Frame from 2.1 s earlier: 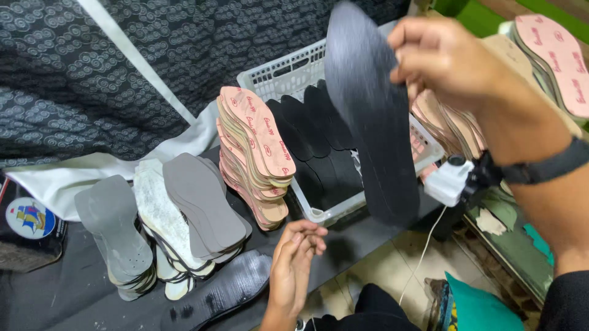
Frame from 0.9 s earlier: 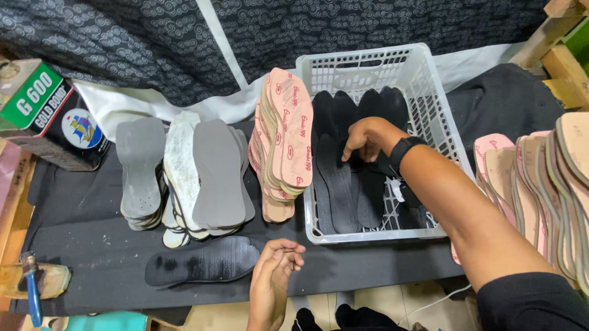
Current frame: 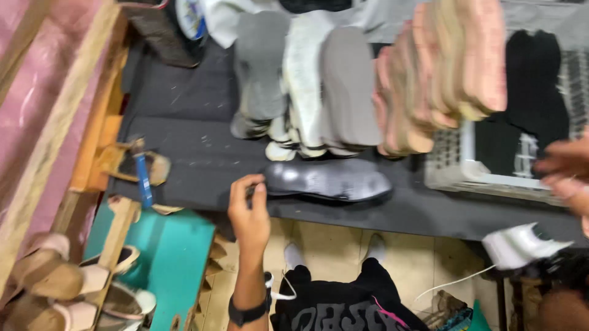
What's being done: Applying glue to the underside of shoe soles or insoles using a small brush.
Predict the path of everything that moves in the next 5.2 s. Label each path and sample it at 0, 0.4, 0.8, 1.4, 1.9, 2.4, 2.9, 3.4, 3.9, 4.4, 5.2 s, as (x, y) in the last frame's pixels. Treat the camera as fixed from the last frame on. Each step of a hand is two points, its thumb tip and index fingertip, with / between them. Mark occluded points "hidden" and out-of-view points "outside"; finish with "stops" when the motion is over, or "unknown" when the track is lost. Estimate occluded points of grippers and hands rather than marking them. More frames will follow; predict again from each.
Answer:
black insole: (327, 178) (329, 180) (333, 179) (323, 183) (194, 226) (122, 249) (112, 235) (113, 231) (113, 229) (121, 231) (138, 224)
small blue-handled brush: (142, 173) (142, 173) (142, 173) (142, 173) (142, 173) (149, 172) (151, 164) (144, 173) (148, 175) (145, 175) (152, 177)
left hand: (260, 185)/(260, 179) (273, 175)/(264, 157) (279, 170)/(273, 153) (248, 166)/(251, 154) (152, 247)/(191, 231) (81, 237)/(116, 224) (72, 223)/(104, 210) (74, 217)/(102, 206) (72, 216)/(100, 204) (69, 216)/(112, 204) (86, 217)/(134, 206)
right hand: (554, 182)/(553, 153) (373, 188)/(390, 169) (369, 187)/(391, 169) (379, 185)/(385, 171) (181, 186)/(179, 175) (137, 199)/(109, 180) (128, 186)/(107, 175) (115, 186)/(104, 180) (107, 182)/(101, 176) (105, 182)/(96, 176) (115, 184)/(111, 178)

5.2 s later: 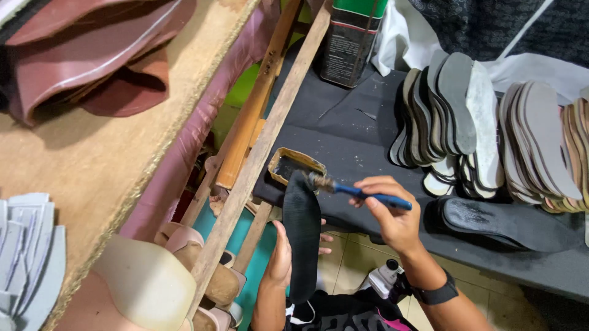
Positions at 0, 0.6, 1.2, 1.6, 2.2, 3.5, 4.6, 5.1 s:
black insole: (302, 235) (320, 241) (342, 269) (388, 285) (455, 302) (445, 275) (449, 289) (438, 285)
small blue-handled brush: (359, 192) (354, 218) (394, 243) (440, 312) outside outside outside outside
left hand: (275, 222)/(317, 217) (294, 223)/(336, 219) (318, 237)/(358, 243) (363, 253)/(396, 251) (429, 268)/(463, 259) (411, 245)/(459, 233) (420, 259)/(455, 248) (412, 258)/(443, 244)
right hand: (369, 198)/(366, 191) (361, 234)/(359, 226) (400, 259)/(401, 250) outside/(453, 326) outside outside outside outside

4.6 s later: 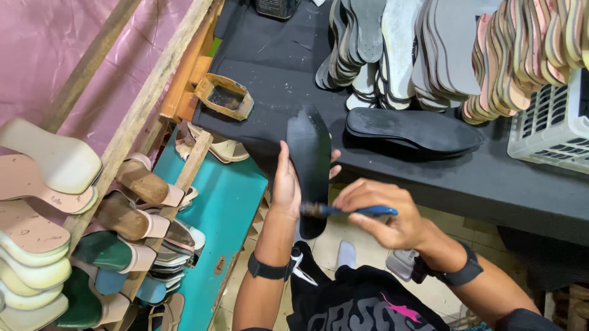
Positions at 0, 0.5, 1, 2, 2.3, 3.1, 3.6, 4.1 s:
black insole: (311, 170) (304, 168) (304, 170) (301, 174) (301, 171) (316, 196) (319, 191) (322, 202)
small blue-handled brush: (348, 211) (335, 240) (344, 215) (336, 257) (332, 238) (368, 163) (363, 180) (357, 178)
left hand: (279, 141)/(318, 133) (275, 143)/(309, 131) (271, 143)/(314, 132) (269, 145)/(310, 137) (270, 144)/(308, 135) (293, 171)/(330, 169) (296, 174)/(331, 175) (302, 175)/(334, 174)
right hand: (350, 216)/(349, 212) (341, 266)/(334, 255) (344, 232)/(342, 224) (341, 277)/(333, 268) (333, 256)/(328, 249) (367, 175)/(367, 166) (366, 186)/(361, 179) (362, 190)/(354, 182)

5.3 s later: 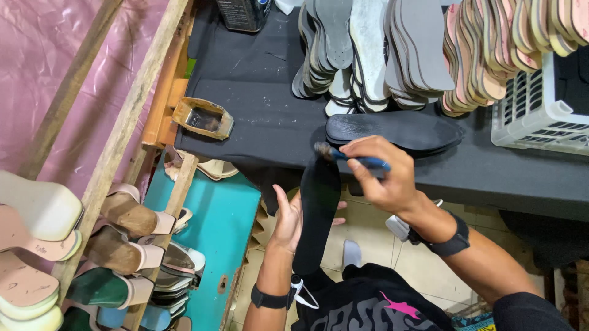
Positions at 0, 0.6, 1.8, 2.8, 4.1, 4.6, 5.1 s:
black insole: (318, 207) (328, 199) (305, 178) (241, 155) (240, 159) (242, 143) (229, 135)
small blue-handled brush: (352, 157) (367, 140) (319, 116) (186, 68) (210, 114) (184, 116) (194, 81)
left hand: (275, 185)/(325, 177) (281, 175)/(338, 169) (256, 147)/(313, 146) (206, 123)/(258, 125) (214, 123)/(263, 131) (211, 108)/(262, 113) (205, 102)/(249, 103)
right hand: (352, 161)/(350, 154) (361, 151)/(363, 144) (322, 153)/(319, 144) (234, 130)/(228, 103) (251, 138)/(248, 132) (221, 168)/(218, 155) (240, 113)/(233, 104)

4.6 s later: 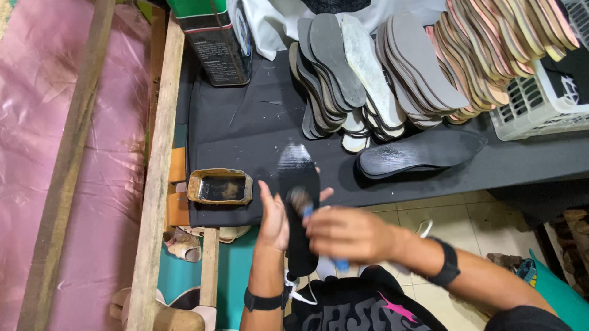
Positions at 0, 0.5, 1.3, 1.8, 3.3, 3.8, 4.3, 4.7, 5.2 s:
black insole: (300, 208) (289, 204) (240, 215) (231, 246) (489, 188) (570, 172) outside outside (515, 79)
small blue-handled brush: (318, 228) (328, 185) (314, 213) (245, 182) (261, 170) stops
left hand: (259, 179)/(309, 170) (251, 175)/(299, 165) (191, 203)/(230, 177) (181, 237)/(213, 208) (525, 140)/(563, 149) outside outside outside outside
right hand: (328, 257)/(315, 242) (327, 191)/(318, 183) (309, 223)/(306, 216) (243, 209)/(225, 197) (588, 179)/outside outside outside outside (566, 28)/(566, 22)

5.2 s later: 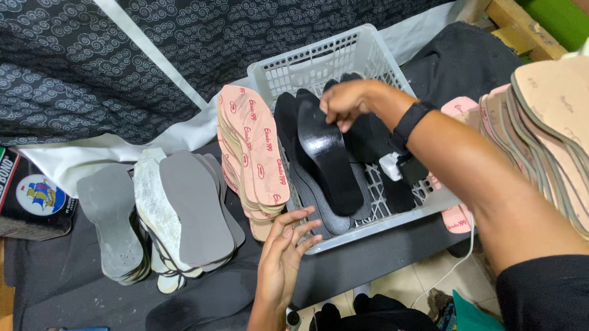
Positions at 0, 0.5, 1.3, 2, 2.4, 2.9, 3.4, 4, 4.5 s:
black insole: (329, 156) (334, 174) (283, 217) (283, 217) (283, 217) hidden hidden hidden hidden
black insole: (202, 302) (202, 302) (202, 302) (194, 301) (195, 303) outside outside outside outside
small blue-handled brush: outside outside outside outside outside outside outside (59, 329) outside
left hand: (289, 228)/(304, 213) (267, 247)/(285, 234) outside outside outside outside outside outside outside
right hand: (329, 120)/(327, 115) (309, 124)/(312, 114) (213, 320)/(216, 294) (213, 322)/(218, 287) (208, 321)/(215, 300) outside outside outside outside

